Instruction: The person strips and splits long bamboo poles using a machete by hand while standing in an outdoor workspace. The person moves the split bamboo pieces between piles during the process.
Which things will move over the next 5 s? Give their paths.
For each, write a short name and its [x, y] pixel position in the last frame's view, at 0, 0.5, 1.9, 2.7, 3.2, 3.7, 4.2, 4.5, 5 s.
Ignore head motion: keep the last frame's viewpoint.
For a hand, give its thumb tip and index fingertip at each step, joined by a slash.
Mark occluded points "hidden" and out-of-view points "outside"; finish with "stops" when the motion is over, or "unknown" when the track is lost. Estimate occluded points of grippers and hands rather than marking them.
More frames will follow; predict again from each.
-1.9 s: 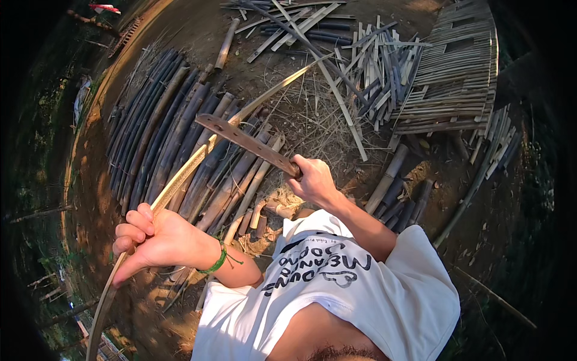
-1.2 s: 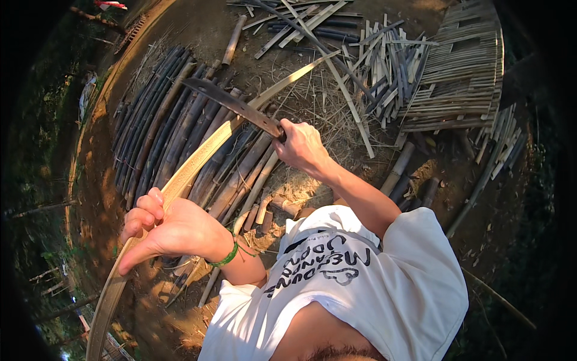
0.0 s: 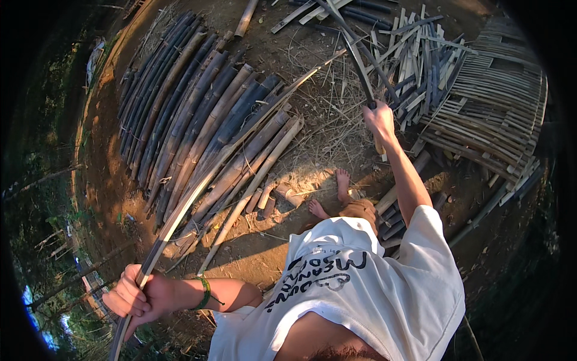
machete with perforated blade: [364, 79] [231, 225] [345, 82] [312, 134] [327, 168] [383, 172] [361, 161] [352, 168] [363, 171]
long split bamboo strip: [221, 160] [238, 199] [256, 137] [266, 183] [299, 160] [301, 174] [293, 194] [294, 199] [305, 198]
left hand: [124, 343]/[131, 312] outside/[166, 333] [125, 322]/[137, 294] [238, 261]/[240, 253] [262, 239]/[265, 249] [266, 241]/[267, 251] [252, 263]/[252, 269] [248, 261]/[245, 266] [245, 258]/[240, 262]
right hand: [364, 109]/[370, 110] [286, 229]/[290, 221] [333, 84]/[333, 91] [290, 146]/[298, 144] [302, 190]/[311, 188] [377, 207]/[391, 198] [375, 196]/[381, 184] [366, 196]/[374, 193] [377, 196]/[384, 195]

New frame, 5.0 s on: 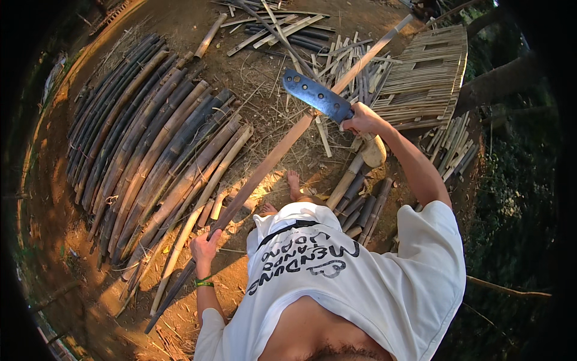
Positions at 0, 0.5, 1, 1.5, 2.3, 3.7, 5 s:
machete with perforated blade: [331, 105] [329, 103] [351, 80] [315, 127] [338, 103] [323, 124] [261, 166]
long split bamboo strip: [279, 152] [281, 142] [280, 140] [270, 142] [294, 147] [285, 153] [269, 144]
left hand: [220, 229]/[211, 242] [224, 221]/[218, 238] [224, 226]/[221, 243] [227, 221]/[224, 240] [232, 232]/[226, 247] [246, 219]/[234, 232] [263, 183]/[262, 180]
right hand: [346, 122]/[351, 122] [343, 126]/[347, 123] [353, 105]/[356, 107] [340, 142]/[343, 137] [349, 126]/[354, 127] [336, 146]/[341, 145] [291, 172]/[292, 162]

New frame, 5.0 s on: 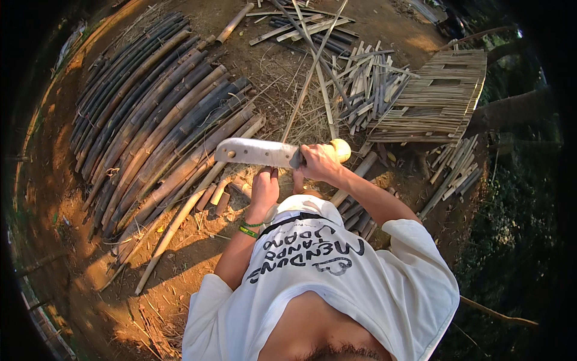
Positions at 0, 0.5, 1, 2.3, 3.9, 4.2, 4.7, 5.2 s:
machete with perforated blade: [276, 154] [291, 108] [328, 60] [378, 40] [272, 144] [291, 108] [311, 70] [288, 109]
long split bamboo strip: [287, 134] [280, 130] [297, 110] [300, 118] [280, 107] [280, 109] [288, 97] [286, 77]
left hand: [275, 171]/[274, 168] [271, 180]/[269, 180] [259, 204]/[258, 201] [229, 239]/[230, 246] [250, 145]/[254, 149] [258, 151]/[263, 152] [246, 184]/[247, 198] [243, 180]/[245, 193]
right hand: [304, 164]/[307, 155] [321, 127]/[325, 119] [350, 86]/[354, 82] [365, 53]/[374, 53] [305, 160]/[311, 150] [325, 129]/[333, 121] [336, 105]/[343, 98] [334, 108]/[337, 96]

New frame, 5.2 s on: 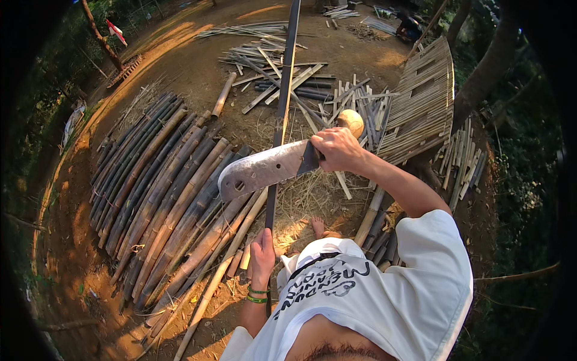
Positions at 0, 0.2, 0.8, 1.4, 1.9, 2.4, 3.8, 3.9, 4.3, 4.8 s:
machete with perforated blade: [288, 162] [303, 100] [326, 71] [326, 101] [318, 108] [311, 113] [312, 170] [326, 149] [289, 179] [293, 99]
long split bamboo strip: [279, 135] [272, 138] [289, 134] [288, 167] [292, 187] [284, 197] [274, 161] [268, 158] [273, 152] [275, 149]
left hand: [265, 231]/[270, 244] [265, 239]/[269, 253] [261, 271]/[263, 283] [274, 241]/[288, 252] [290, 229]/[303, 232] [291, 217]/[298, 214] [277, 220]/[281, 224] [274, 218]/[280, 222] [278, 212]/[282, 223] [280, 217]/[284, 228]
right hand: [325, 150]/[324, 139] [331, 129]/[335, 124] [355, 91]/[357, 86] [314, 129]/[309, 127] [296, 126]/[303, 123] [291, 131]/[297, 124] [303, 206]/[307, 204] [314, 187]/[320, 185] [319, 175]/[312, 163] [324, 112]/[326, 102]

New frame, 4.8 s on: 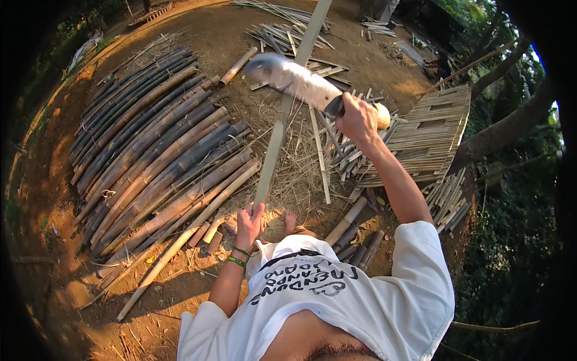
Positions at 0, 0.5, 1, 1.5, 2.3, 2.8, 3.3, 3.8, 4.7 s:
machete with perforated blade: [313, 90] [364, 51] [385, 78] [365, 101] [347, 90] [280, 171] [398, 56] [319, 126] [340, 86]
long split bamboo strip: [278, 134] [313, 133] [320, 150] [310, 146] [295, 147] [291, 145] [310, 131] [316, 96] [303, 107]
left hand: [262, 202]/[263, 214] [264, 235]/[261, 247] [249, 250]/[242, 260] [247, 250]/[241, 260] [268, 192]/[273, 207] [269, 188]/[270, 196] [271, 193]/[273, 213] [278, 165]/[277, 185] [263, 171]/[265, 185]
right hand: [339, 113]/[345, 105] [380, 81]/[384, 77] [382, 99]/[386, 98] [345, 122]/[348, 123] [325, 112]/[335, 113] [308, 183]/[314, 174] [393, 86]/[401, 86] [349, 129]/[349, 117] [364, 104]/[365, 99]

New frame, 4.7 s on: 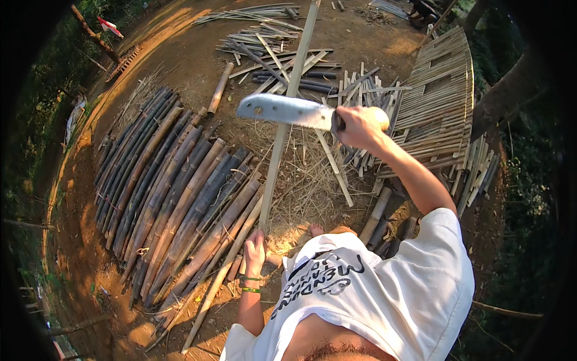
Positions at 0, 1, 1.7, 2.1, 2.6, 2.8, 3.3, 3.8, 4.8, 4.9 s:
machete with perforated blade: [307, 114] [416, 18] [347, 92] [407, 26] [291, 182] [268, 230] [300, 130] [312, 119] [352, 136] [350, 135]
long split bamboo strip: [279, 144] [301, 154] [298, 151] [295, 162] [268, 196] [264, 187] [289, 178] [286, 167] [295, 200] [292, 202]
left hand: [258, 231]/[265, 241] [258, 283]/[257, 290] [260, 276]/[257, 284] [253, 292]/[249, 299] [265, 238]/[270, 247] [264, 232]/[268, 232] [275, 259]/[276, 267] [264, 281]/[265, 287] [260, 284]/[252, 275] [255, 276]/[251, 266]
right hand: [342, 127]/[342, 119] [420, 46]/[425, 42] [390, 102]/[389, 91] [417, 57]/[421, 52] [334, 200]/[337, 189] [309, 230]/[305, 219] [334, 157]/[340, 148] [359, 117]/[361, 106] [308, 167]/[322, 163] [307, 167]/[321, 163]

